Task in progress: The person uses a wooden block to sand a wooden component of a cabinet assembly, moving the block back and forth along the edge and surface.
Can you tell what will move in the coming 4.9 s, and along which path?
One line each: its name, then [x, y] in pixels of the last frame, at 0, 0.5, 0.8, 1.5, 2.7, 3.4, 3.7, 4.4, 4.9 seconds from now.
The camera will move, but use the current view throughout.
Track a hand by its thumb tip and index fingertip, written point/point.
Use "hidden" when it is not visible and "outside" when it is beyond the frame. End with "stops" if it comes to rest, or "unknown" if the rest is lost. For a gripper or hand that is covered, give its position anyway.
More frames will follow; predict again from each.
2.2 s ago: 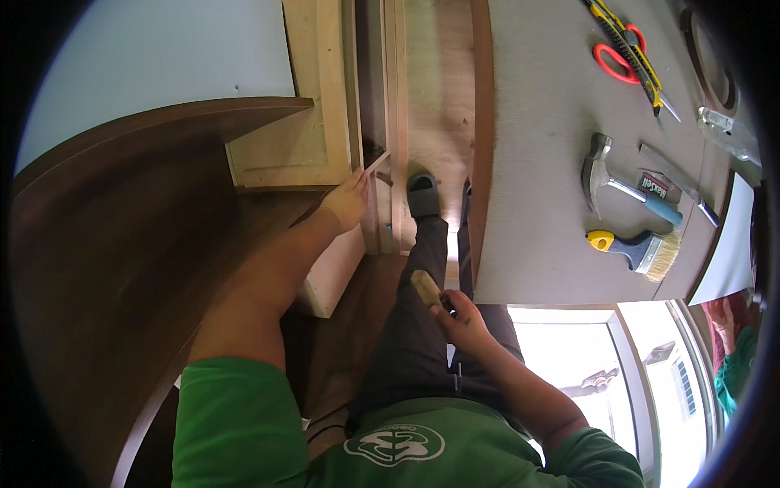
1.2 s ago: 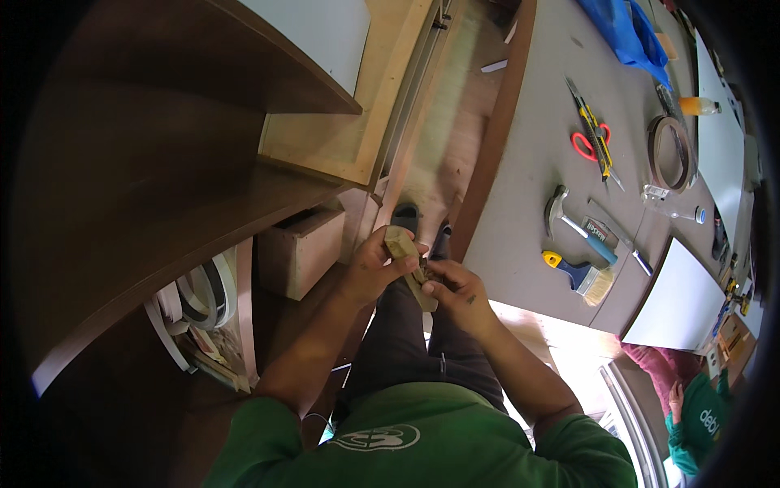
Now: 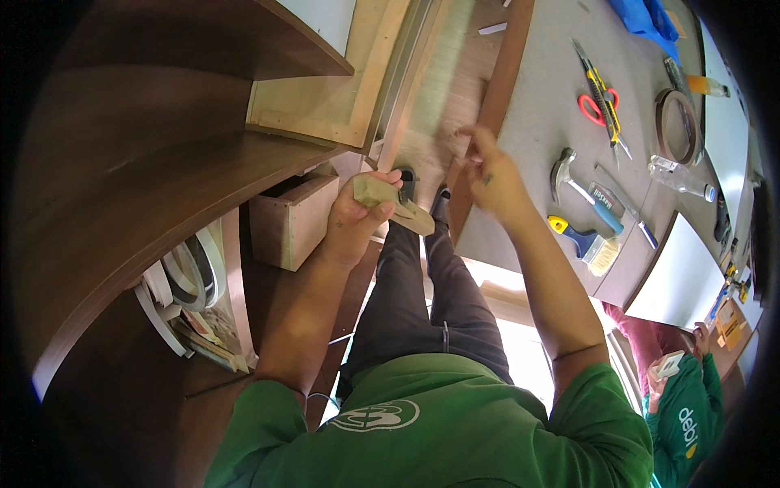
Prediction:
small wooden hand plane: [395, 205] [457, 117] [475, 28] [472, 32] [475, 30] [498, 27] [493, 29] outside outside
left hand: [389, 202]/[384, 174] [401, 141]/[397, 125] [379, 140]/[380, 126] [392, 56]/[401, 48] [353, 173]/[360, 167] [409, 34]/outside [414, 0]/outside outside outside
right hand: [458, 164]/[471, 158] [452, 155]/[467, 140] [473, 52]/[496, 53] [476, 49]/[493, 40] [474, 48]/[493, 41] [481, 44]/[500, 34] [478, 42]/[498, 32] outside outside

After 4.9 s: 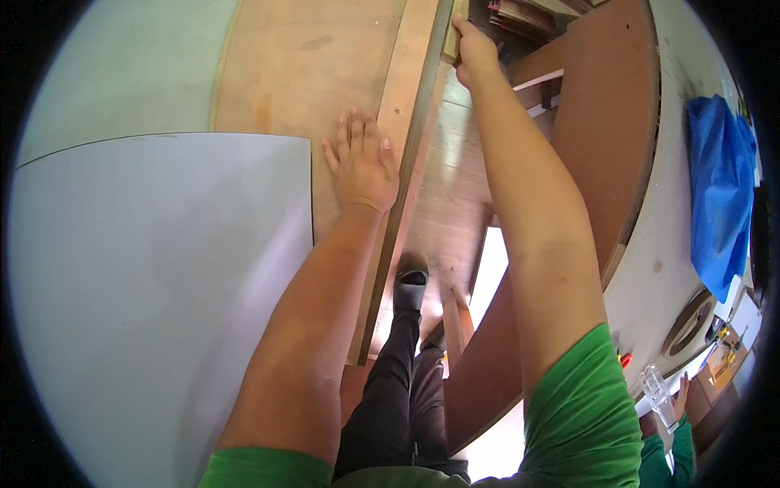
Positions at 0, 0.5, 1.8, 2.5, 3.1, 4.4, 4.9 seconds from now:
small wooden hand plane: [455, 27] [451, 29] [430, 109] [399, 220] [388, 273] [405, 200] [394, 248]
right hand: [452, 14]/[448, 18] [455, 12]/[445, 16] [420, 115]/[416, 117] [392, 226]/[398, 221] [379, 285]/[387, 276] [397, 207]/[398, 206] [387, 255]/[391, 250]

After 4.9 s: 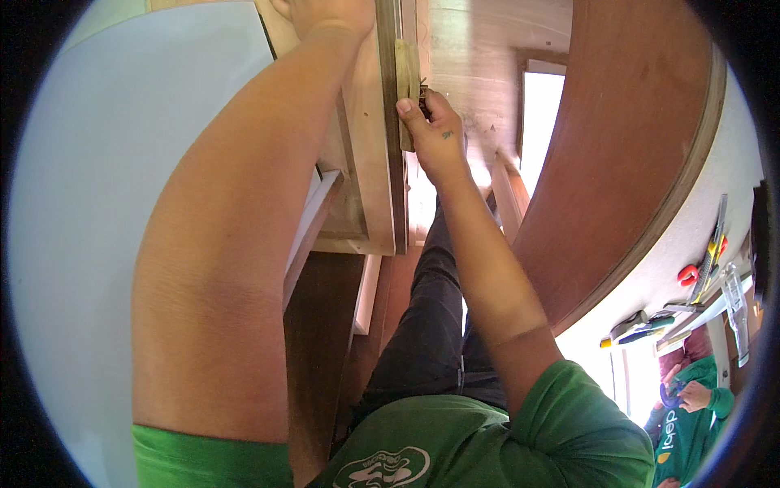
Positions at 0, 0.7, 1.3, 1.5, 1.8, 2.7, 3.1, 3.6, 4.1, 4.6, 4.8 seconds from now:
small wooden hand plane: [408, 93] [409, 99] [407, 108] [413, 174] [401, 114] [412, 173] [429, 226] [409, 152] [408, 177] [416, 242] [429, 245]
right hand: [399, 101]/[407, 97] [397, 111]/[407, 108] [402, 123]/[408, 116] [407, 181]/[413, 171] [401, 127]/[408, 113] [405, 191]/[409, 177] [423, 235]/[424, 225] [402, 167]/[408, 155] [402, 189]/[408, 183] [413, 253]/[416, 244] [423, 259]/[424, 253]

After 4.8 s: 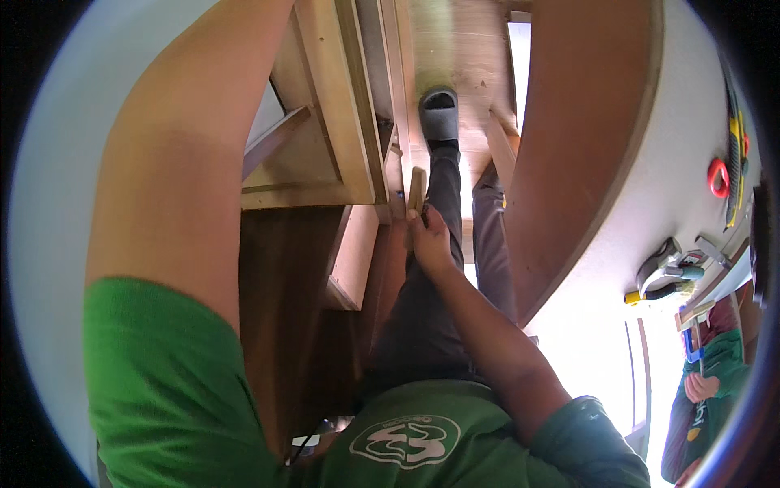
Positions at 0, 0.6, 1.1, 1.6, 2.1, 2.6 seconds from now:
small wooden hand plane: [417, 200] [460, 289] [519, 326] [547, 396] [434, 474] [446, 484]
left hand: outside [374, 147]/[372, 122] [395, 205]/[390, 201] [551, 405]/[558, 373] [434, 487]/[421, 473] outside/[426, 487]
right hand: [410, 215]/[413, 210] [461, 305]/[458, 287] [519, 343]/[507, 330] [556, 407]/[555, 387] [609, 421]/[604, 396] [524, 464]/[509, 466]

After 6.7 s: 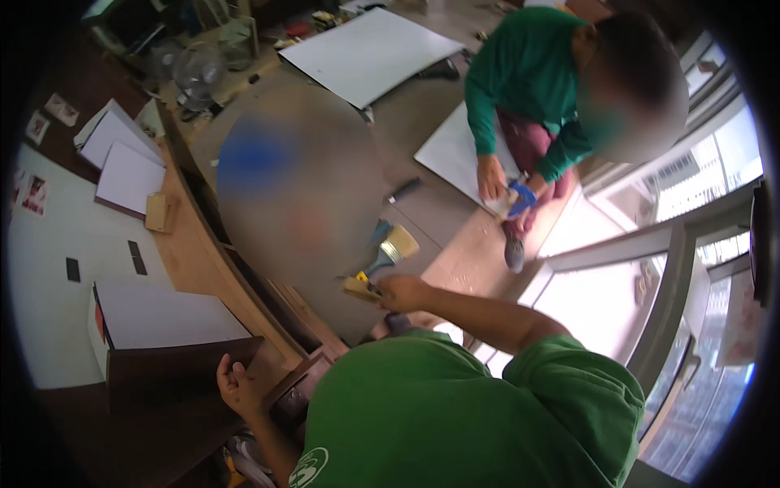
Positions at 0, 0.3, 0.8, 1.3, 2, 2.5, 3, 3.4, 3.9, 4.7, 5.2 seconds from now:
small wooden hand plane: [363, 290] [316, 259] [304, 253] [360, 266] [419, 277] [371, 272] [313, 266] [273, 225] [255, 244] [252, 281] [251, 257]
left hand: [236, 364]/[228, 356] [259, 355]/[253, 347] [263, 360]/[257, 352] [433, 301]/[440, 272] [295, 381]/[299, 384] [276, 334]/[275, 336] [248, 276]/[227, 274] [241, 264]/[220, 262] [244, 267]/[223, 261] [219, 250]/[210, 253] [219, 252]/[212, 253]
right hand: [379, 307]/[380, 293] [345, 269]/[342, 263] [329, 262]/[323, 256] [320, 293]/[313, 285] [417, 286]/[421, 286] [371, 281]/[374, 278] [310, 278]/[314, 276] [266, 234]/[278, 235] [251, 249]/[258, 251] [249, 283]/[253, 285] [252, 254]/[251, 261]

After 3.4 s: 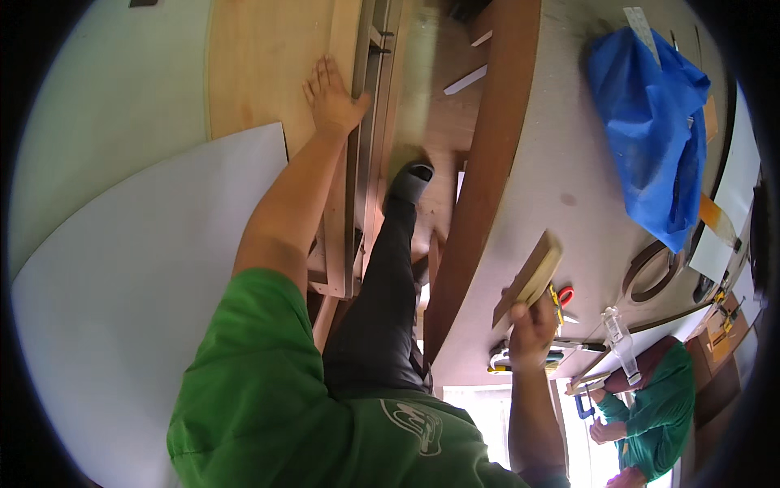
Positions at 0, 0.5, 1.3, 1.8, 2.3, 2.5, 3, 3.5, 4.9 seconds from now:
small wooden hand plane: [529, 279] [475, 264] [363, 162] [396, 115] [392, 65] [393, 53] [466, 106] [531, 164] [534, 161]
left hand: [362, 94]/[325, 59] [365, 111]/[334, 66] [345, 43]/[321, 27] [342, 46]/[324, 29] [346, 49]/[328, 32] unknown
right hand: [513, 308]/[513, 287] [465, 289]/[461, 271] [357, 167]/[358, 166] [402, 118]/[387, 117] [405, 65]/[384, 64] [392, 60]/[387, 59] [447, 161]/[486, 120] [539, 200]/[501, 162] [553, 189]/[509, 167]

